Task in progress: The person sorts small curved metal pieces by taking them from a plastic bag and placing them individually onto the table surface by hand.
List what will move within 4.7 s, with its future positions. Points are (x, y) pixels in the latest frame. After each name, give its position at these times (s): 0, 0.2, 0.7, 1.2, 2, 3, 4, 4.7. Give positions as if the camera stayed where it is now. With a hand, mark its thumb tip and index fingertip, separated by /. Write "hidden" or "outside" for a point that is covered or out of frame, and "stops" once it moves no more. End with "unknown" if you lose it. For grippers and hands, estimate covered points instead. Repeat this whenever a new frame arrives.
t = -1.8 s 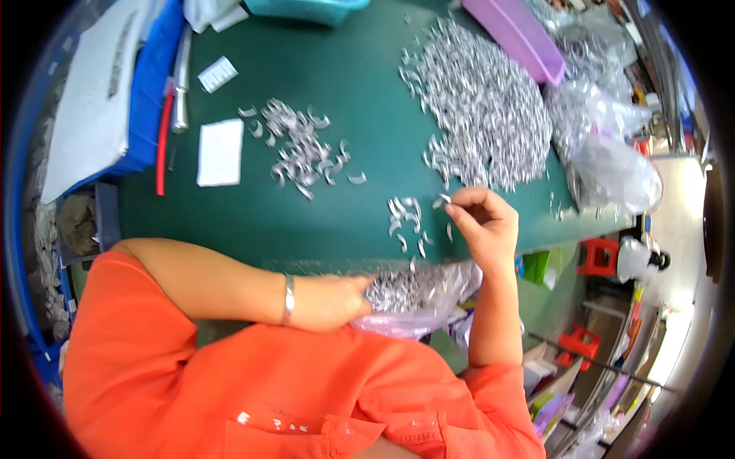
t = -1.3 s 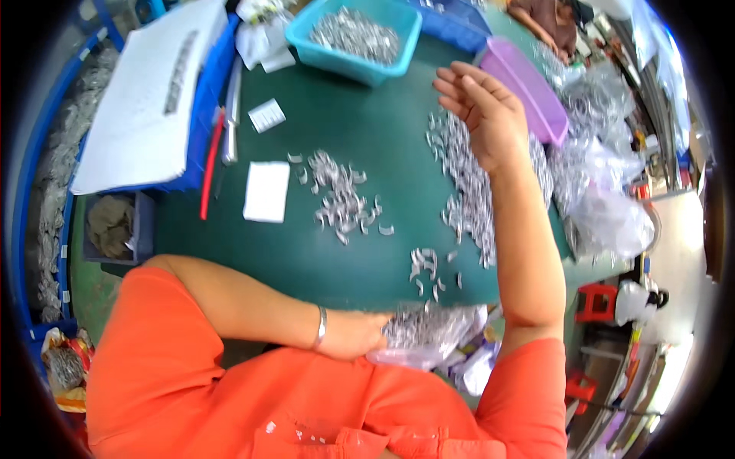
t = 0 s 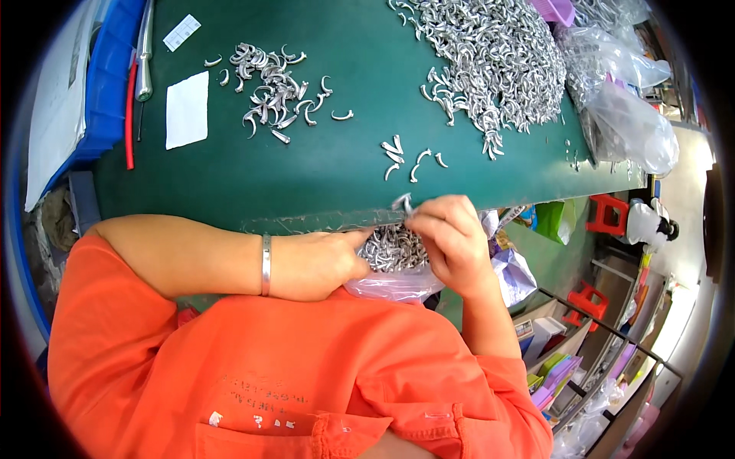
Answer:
clear plastic bag of metal pieces: (395, 262) (393, 263) (405, 258) (406, 260) (407, 259) (411, 255) (414, 255) (404, 258)
left hand: (341, 278)/(358, 275) (342, 280)/(362, 276) (341, 280)/(363, 275) (344, 281)/(370, 274) (343, 279)/(361, 274) (338, 279)/(354, 273) (357, 277)/(364, 267) (335, 279)/(348, 274)
right hand: (414, 238)/(412, 220) (408, 244)/(403, 221) (437, 172)/(436, 150) (407, 182)/(410, 172) (430, 205)/(431, 197) (457, 153)/(445, 128) (456, 172)/(453, 159) (446, 217)/(448, 207)

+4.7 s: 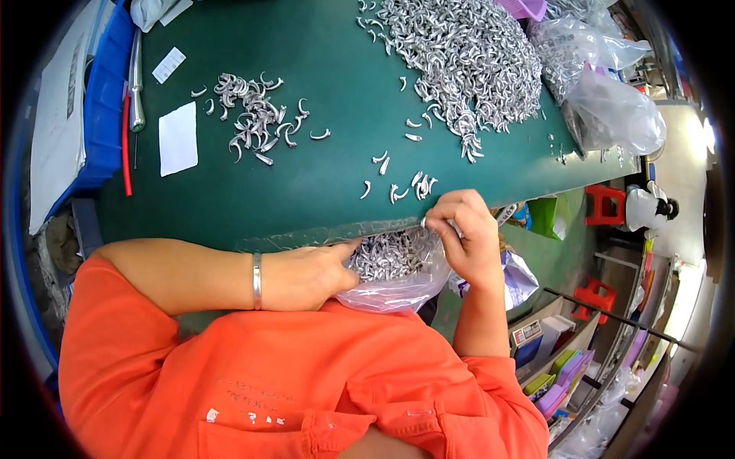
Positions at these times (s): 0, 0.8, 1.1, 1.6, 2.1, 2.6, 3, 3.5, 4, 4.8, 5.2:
left hand: (329, 293)/(341, 287) (331, 293)/(346, 291) (332, 296)/(350, 290) (335, 298)/(353, 291) (337, 295)/(356, 288) (331, 296)/(356, 289) (329, 293)/(352, 287) (329, 295)/(341, 289) (330, 294)/(344, 290) (332, 295)/(349, 289) (334, 296)/(356, 289)
right hand: (433, 224)/(433, 214) (419, 247)/(415, 234) (403, 248)/(398, 233) (406, 266)/(393, 259) (415, 251)/(401, 244) (454, 161)/(433, 136) (473, 183)/(474, 166) (427, 210)/(432, 191) (416, 205)/(419, 190) (413, 210)/(409, 200) (432, 208)/(430, 203)

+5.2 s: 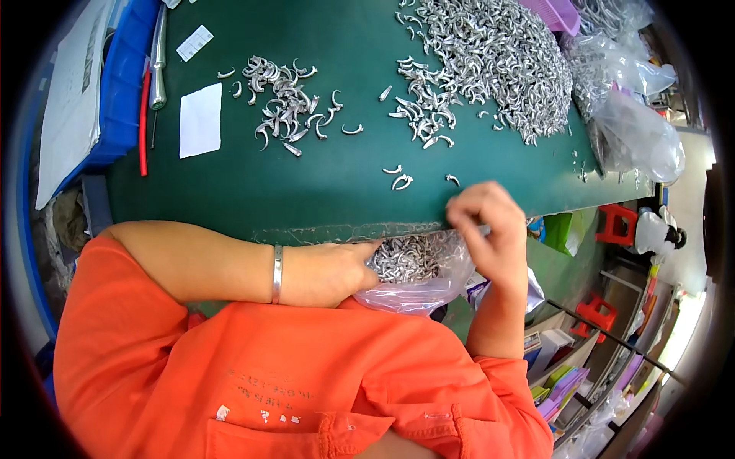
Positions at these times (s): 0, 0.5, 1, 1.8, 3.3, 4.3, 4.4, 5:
right hand: (455, 213)/(454, 208) (369, 75)/(364, 68) (426, 148)/(402, 138) (405, 153)/(404, 144) (459, 210)/(465, 209) (467, 198)/(463, 190) (465, 196)/(462, 187) (426, 240)/(426, 233)

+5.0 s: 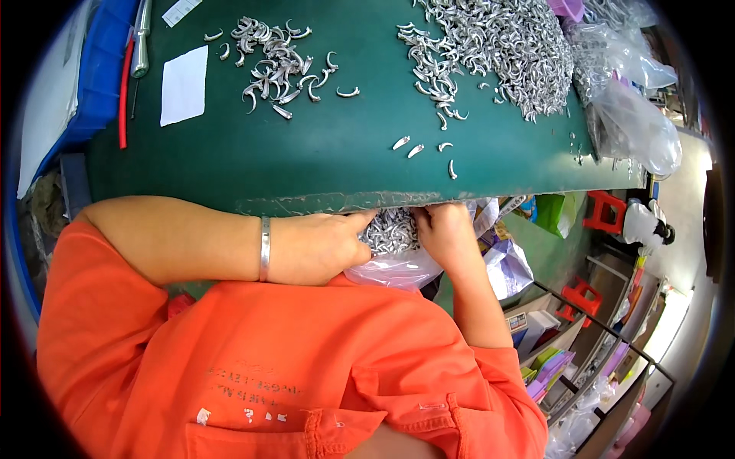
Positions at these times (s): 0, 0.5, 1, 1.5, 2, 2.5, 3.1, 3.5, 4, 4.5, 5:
clear plastic bag of metal pieces: (393, 247) (392, 243) (399, 238) (408, 239) (408, 242) (415, 240) (424, 235) (423, 243) (410, 239) (403, 242) (390, 252)
small curved metal piece: hidden hidden hidden (451, 146) (446, 159) (412, 137) (367, 41) hidden hidden hidden hidden
left hand: (340, 265)/(351, 260) (337, 262)/(344, 257) (344, 258)/(355, 252) (341, 260)/(353, 253) (342, 266)/(352, 260) (347, 268)/(359, 257) (355, 266)/(363, 254) (358, 268)/(363, 261) (337, 262)/(361, 253) (333, 267)/(352, 259) (338, 271)/(358, 261)
right hand: (419, 213)/(418, 206) (405, 204)/(408, 192) (411, 241)/(415, 235) (449, 158)/(465, 140) (445, 171)/(472, 159) (422, 128)/(412, 124) (381, 45)/(363, 37) outside (494, 152)/(485, 133) (448, 169)/(446, 156) (414, 214)/(397, 201)

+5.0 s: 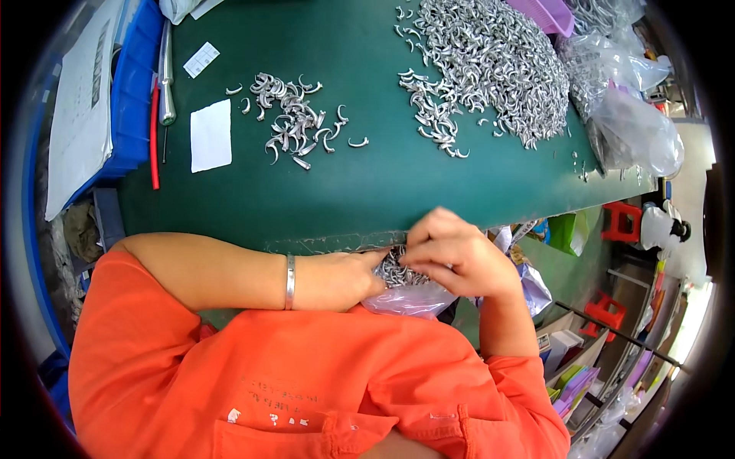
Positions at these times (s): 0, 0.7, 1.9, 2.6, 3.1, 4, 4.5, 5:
clear plastic bag of metal pieces: (407, 285) (417, 276) (413, 272) (420, 273) (418, 275) (414, 274) (412, 277) (421, 272)
left hand: (359, 303)/(377, 294) (359, 298)/(381, 291) (357, 297)/(367, 288) (354, 299)/(359, 291) (354, 301)/(359, 291) (357, 294)/(370, 290) (358, 294)/(379, 289) (360, 296)/(382, 291)
right hand: (426, 249)/(409, 238) (441, 177)/(442, 168) (421, 155)/(405, 136) (465, 192)/(465, 184) (455, 228)/(457, 220) (439, 224)/(434, 214) (421, 244)/(416, 235) (451, 189)/(442, 171)

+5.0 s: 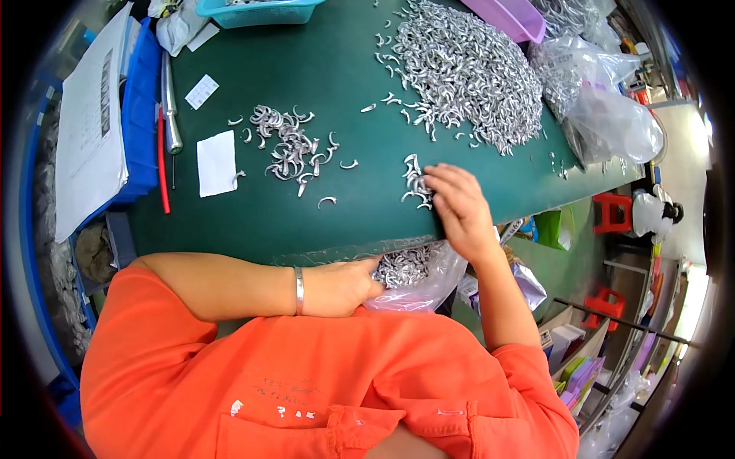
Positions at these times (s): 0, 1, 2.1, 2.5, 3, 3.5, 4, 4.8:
right hand: (435, 198)/(426, 183) (416, 260)/(414, 244) (430, 251)/(424, 234) (442, 216)/(441, 203) (435, 229)/(437, 220) (455, 228)/(454, 215) (453, 230)/(454, 210) (452, 237)/(445, 225)

